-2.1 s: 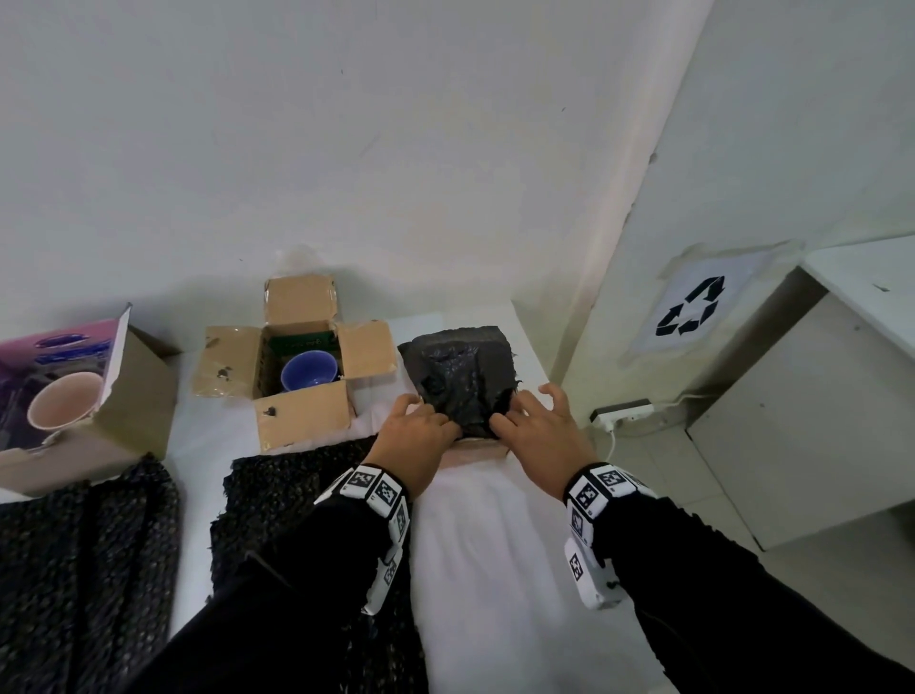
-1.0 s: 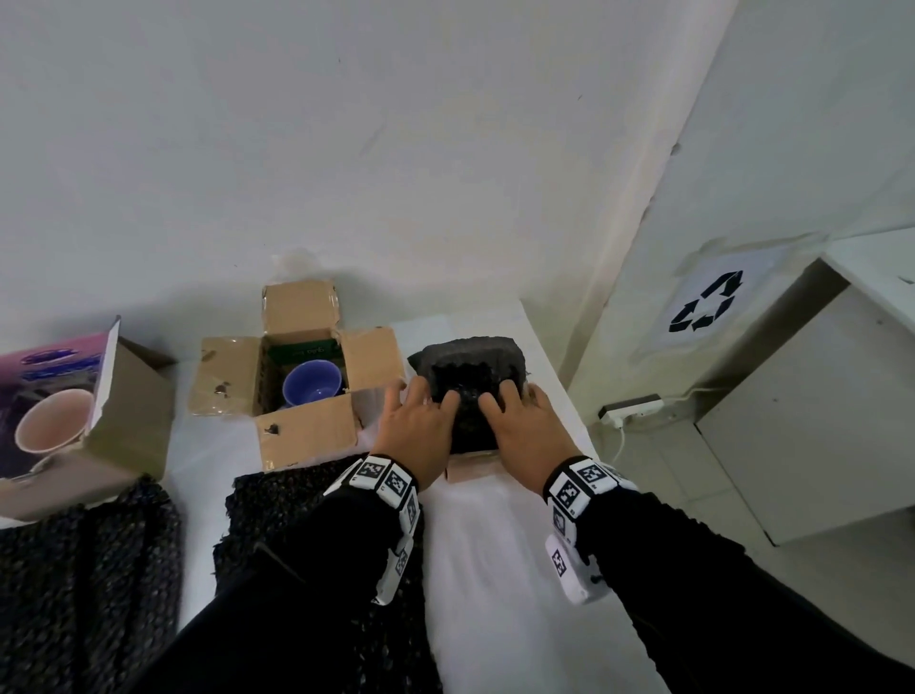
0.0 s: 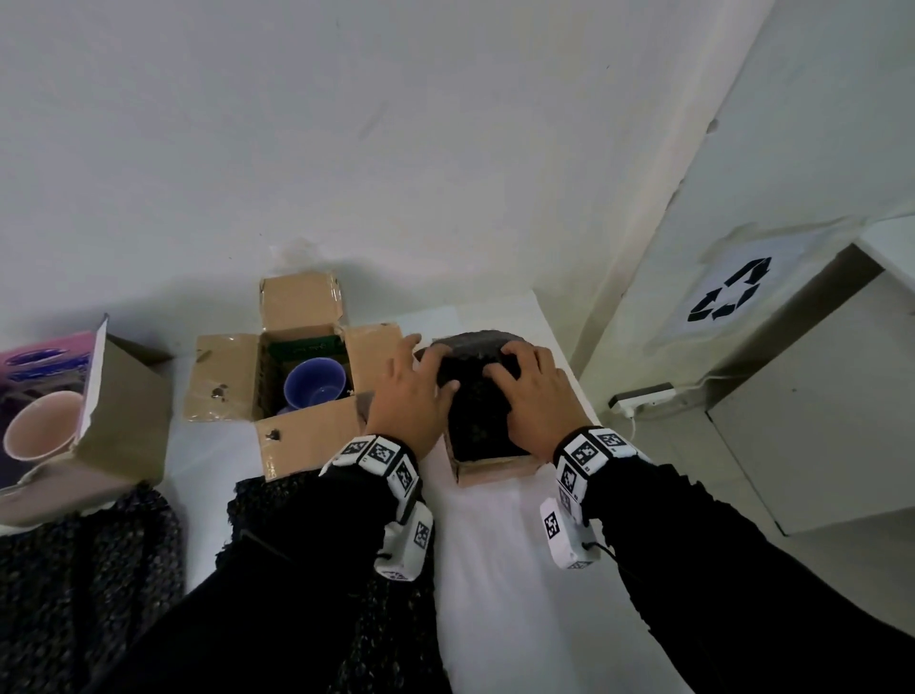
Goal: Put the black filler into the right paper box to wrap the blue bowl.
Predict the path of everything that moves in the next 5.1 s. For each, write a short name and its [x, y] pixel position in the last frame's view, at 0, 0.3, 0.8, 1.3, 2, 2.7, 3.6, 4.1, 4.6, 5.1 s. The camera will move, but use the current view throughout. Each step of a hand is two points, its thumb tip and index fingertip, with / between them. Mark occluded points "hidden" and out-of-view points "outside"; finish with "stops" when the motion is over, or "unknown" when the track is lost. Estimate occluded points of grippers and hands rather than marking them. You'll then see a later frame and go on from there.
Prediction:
black filler sheet: [479, 396] [480, 390] [480, 392] [481, 415] [483, 417] [484, 414] [493, 413] [492, 403] [483, 396] [476, 412]
small cardboard box with orange-printed lid: [489, 464] [489, 464] [489, 464] [489, 464] [489, 464] [489, 464] [493, 418] [505, 413] stops
left hand: [455, 383]/[447, 355] [441, 374]/[451, 369] [445, 384]/[458, 375] [452, 397]/[470, 376] [450, 394]/[448, 386] [463, 402]/[443, 396] [473, 468]/[449, 459] [438, 453]/[441, 448] [446, 448]/[439, 441] [447, 453]/[442, 447]
right hand: [519, 419]/[496, 377] [523, 415]/[505, 392] [514, 372]/[508, 370] [502, 393]/[500, 400] [510, 396]/[505, 389] [522, 398]/[514, 381] [531, 469]/[539, 461] [480, 449]/[482, 439] [466, 440]/[460, 436] [488, 412]/[479, 397]

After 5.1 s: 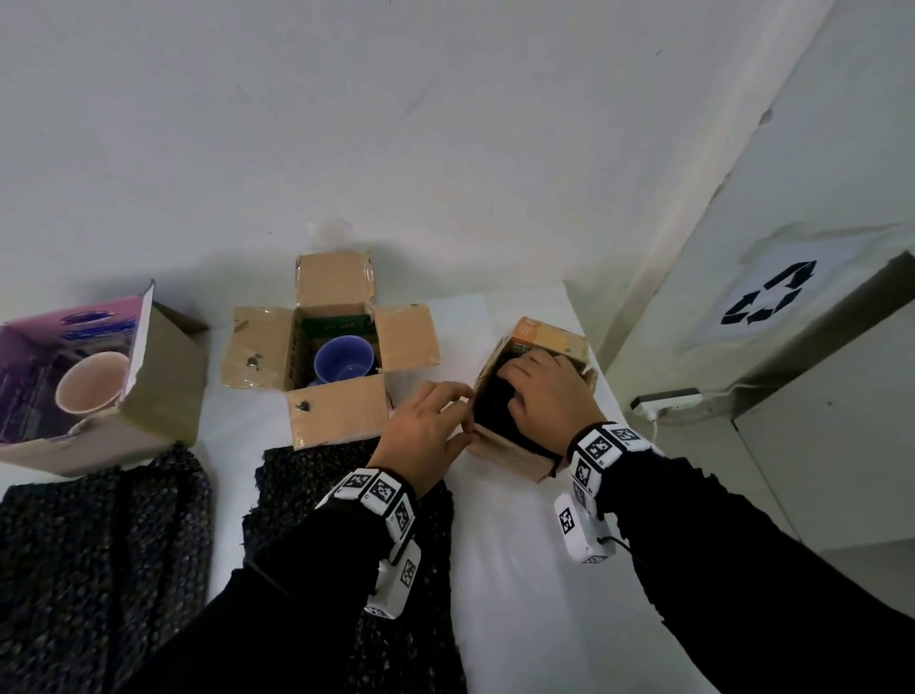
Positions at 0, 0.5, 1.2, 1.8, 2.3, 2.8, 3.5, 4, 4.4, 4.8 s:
black filler sheet: [500, 398] [504, 400] [531, 399] [531, 399] [529, 403] [529, 408] [527, 411] [507, 409] [517, 403] [518, 414]
left hand: [469, 436]/[465, 429] [474, 434]/[477, 425] [501, 452]/[513, 450] [481, 465]/[505, 462] [504, 472]/[513, 463] [487, 465]/[495, 436] [484, 465]/[486, 425] [478, 449]/[487, 419] [450, 392]/[480, 375] [483, 329]/[456, 299]
right hand: [513, 398]/[504, 384] [511, 399]/[511, 392] [552, 463]/[547, 463] [578, 460]/[576, 456] [553, 456]/[560, 405] [572, 428]/[569, 405] [572, 417]/[561, 417] [522, 386]/[522, 383] [568, 382]/[559, 359] [564, 362]/[574, 368]

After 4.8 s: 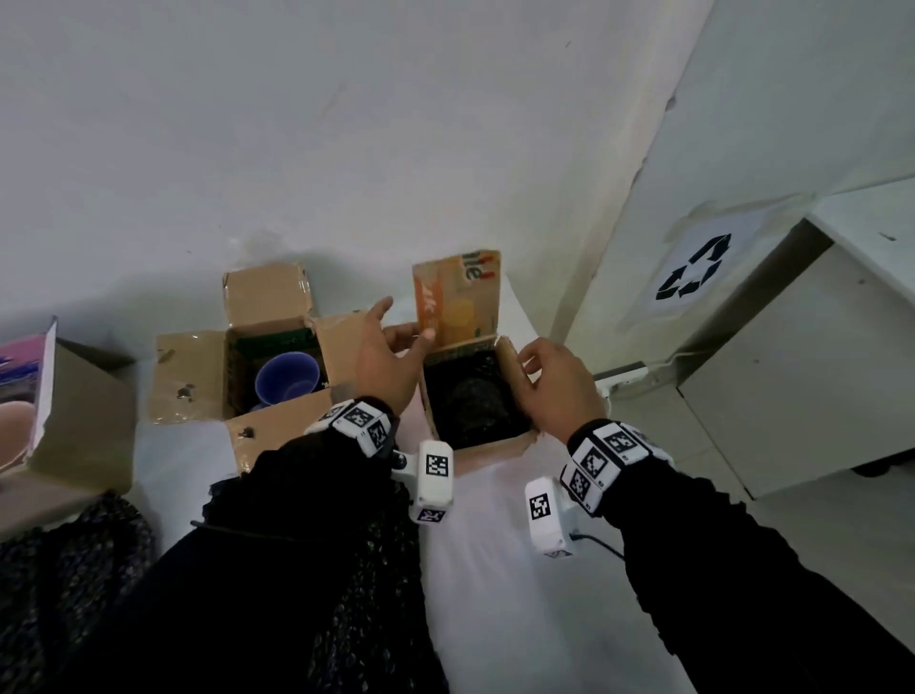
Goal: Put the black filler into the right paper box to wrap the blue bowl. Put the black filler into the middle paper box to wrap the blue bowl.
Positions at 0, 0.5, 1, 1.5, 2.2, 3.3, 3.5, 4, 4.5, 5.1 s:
small cardboard box with orange-printed lid: [475, 393] [483, 409] [472, 400] [476, 400] [473, 398] [474, 394] [475, 392] [472, 348] [478, 340] [484, 339]
black bubble wrap piece: [229, 494] [229, 494] [229, 494] [229, 494] [229, 494] [229, 494] [229, 494] [229, 494] [229, 494] [316, 545]
left hand: [427, 331]/[397, 303] [453, 375]/[452, 369] [459, 464]/[456, 419] [467, 459]/[460, 437] [463, 453]/[458, 442] [458, 456]/[455, 434] [449, 468]/[456, 436] [452, 410]/[456, 382] [414, 441]/[411, 419] [298, 611]/[280, 538]
right hand: [510, 355]/[521, 359] [499, 363]/[495, 351] [504, 431]/[501, 433] [497, 461]/[501, 464] [482, 453]/[523, 416] [502, 443]/[514, 423] [493, 456]/[519, 420] [509, 386]/[511, 368] [474, 401]/[464, 394] [328, 610]/[338, 542]

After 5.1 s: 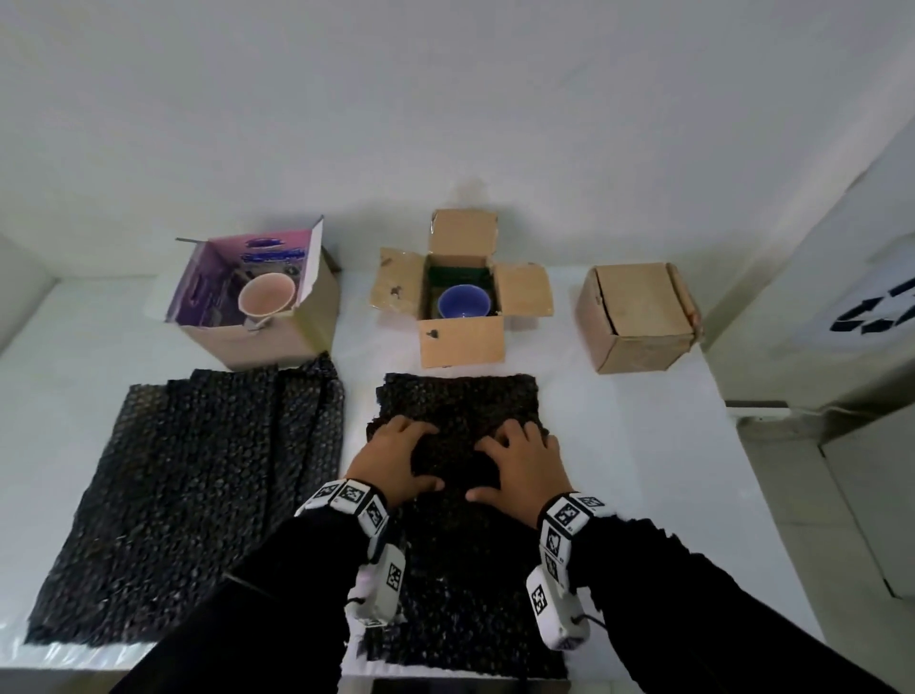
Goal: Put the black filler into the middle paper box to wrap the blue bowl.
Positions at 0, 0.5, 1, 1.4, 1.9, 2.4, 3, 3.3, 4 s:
black bubble wrap piece: [457, 444] [478, 427] [470, 405] [460, 309] [445, 280] [433, 302] [462, 268] [454, 255] [455, 284]
left hand: [441, 483]/[435, 426] [440, 485]/[450, 422] [421, 397]/[414, 381] [427, 313]/[403, 276] [410, 270]/[421, 252] [420, 311]/[422, 273] [454, 278]/[454, 243] [440, 256]/[434, 243] [430, 284]/[430, 275]
right hand: [466, 489]/[479, 444] [537, 392]/[522, 370] [516, 379]/[522, 361] [503, 280]/[522, 272] [501, 264]/[487, 244] [473, 283]/[484, 290] [478, 251]/[473, 235] [460, 243]/[458, 228] [457, 284]/[461, 273]

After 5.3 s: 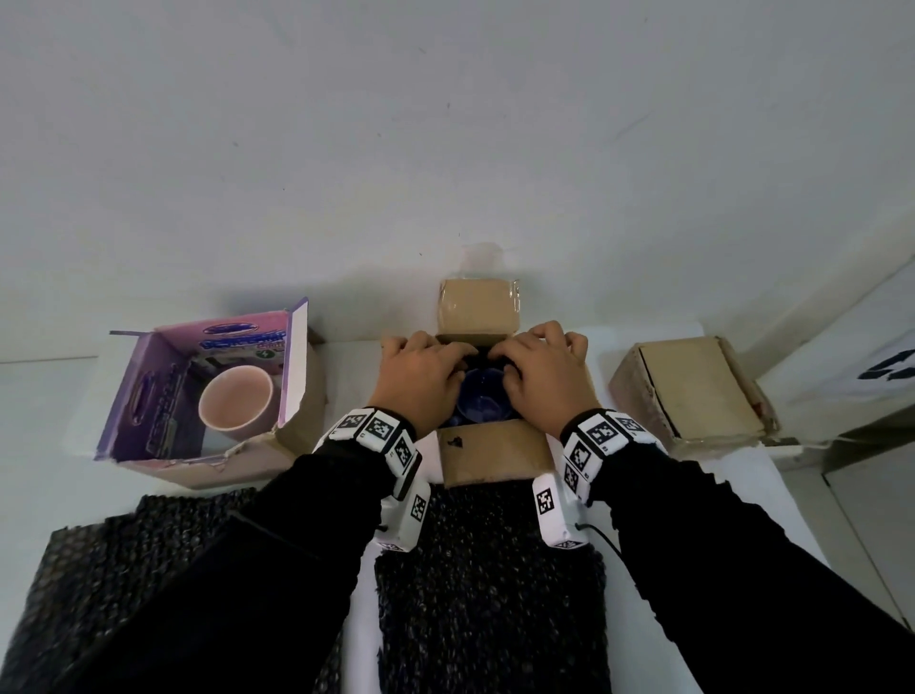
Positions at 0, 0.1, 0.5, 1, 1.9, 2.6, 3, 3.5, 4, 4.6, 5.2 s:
black bubble wrap piece: [489, 555] [489, 555] [489, 566] [484, 553] [503, 490] [501, 437] [520, 406] [488, 373] [480, 410] [479, 415] [482, 418]
left hand: [460, 372]/[471, 351] [467, 387]/[475, 380] [478, 525]/[478, 520] [459, 587]/[462, 497] [446, 531]/[457, 507] [436, 453]/[445, 437] [492, 427]/[472, 424] [437, 392]/[445, 368] [456, 414]/[485, 401] [462, 417]/[459, 395] [455, 419]/[465, 417]
right hand: [510, 370]/[492, 358] [508, 380]/[491, 366] [508, 547]/[525, 536] [506, 578]/[533, 558] [533, 508]/[528, 481] [533, 444]/[526, 441] [536, 445]/[536, 420] [522, 362]/[526, 359] [501, 396]/[493, 409] [490, 405]/[504, 398] [500, 412]/[504, 420]

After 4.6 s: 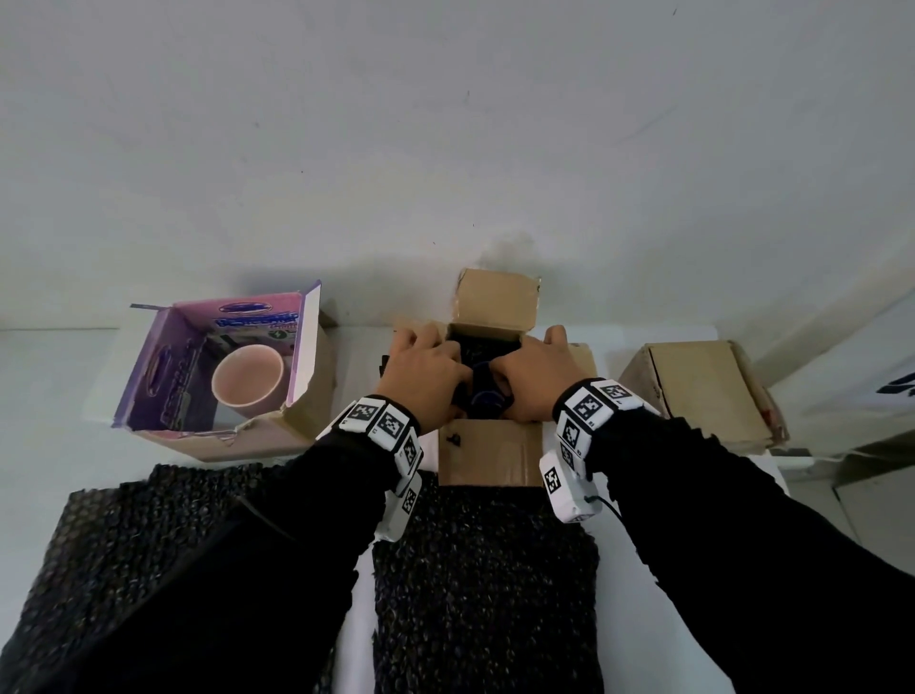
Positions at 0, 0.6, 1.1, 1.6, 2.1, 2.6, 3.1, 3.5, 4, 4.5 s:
black bubble wrap piece: [483, 406] [486, 411] [471, 408] [475, 411] [474, 409] [460, 400] [461, 396] [461, 400] [470, 397] [456, 378]
left hand: [465, 408]/[464, 385] [459, 409]/[469, 407] [460, 380]/[447, 379] [457, 395]/[456, 395] [451, 376]/[448, 381] [453, 379]/[446, 347] [441, 390]/[433, 366] [437, 396]/[439, 392] [448, 401]/[446, 392] [472, 422]/[474, 410]
right hand: [494, 397]/[509, 390] [503, 405]/[507, 412] [509, 408]/[521, 387] [518, 407]/[526, 404] [519, 375]/[519, 381] [516, 388]/[512, 373] [469, 388]/[446, 380] [475, 393]/[445, 395] [490, 393]/[458, 378] [512, 446]/[509, 417]

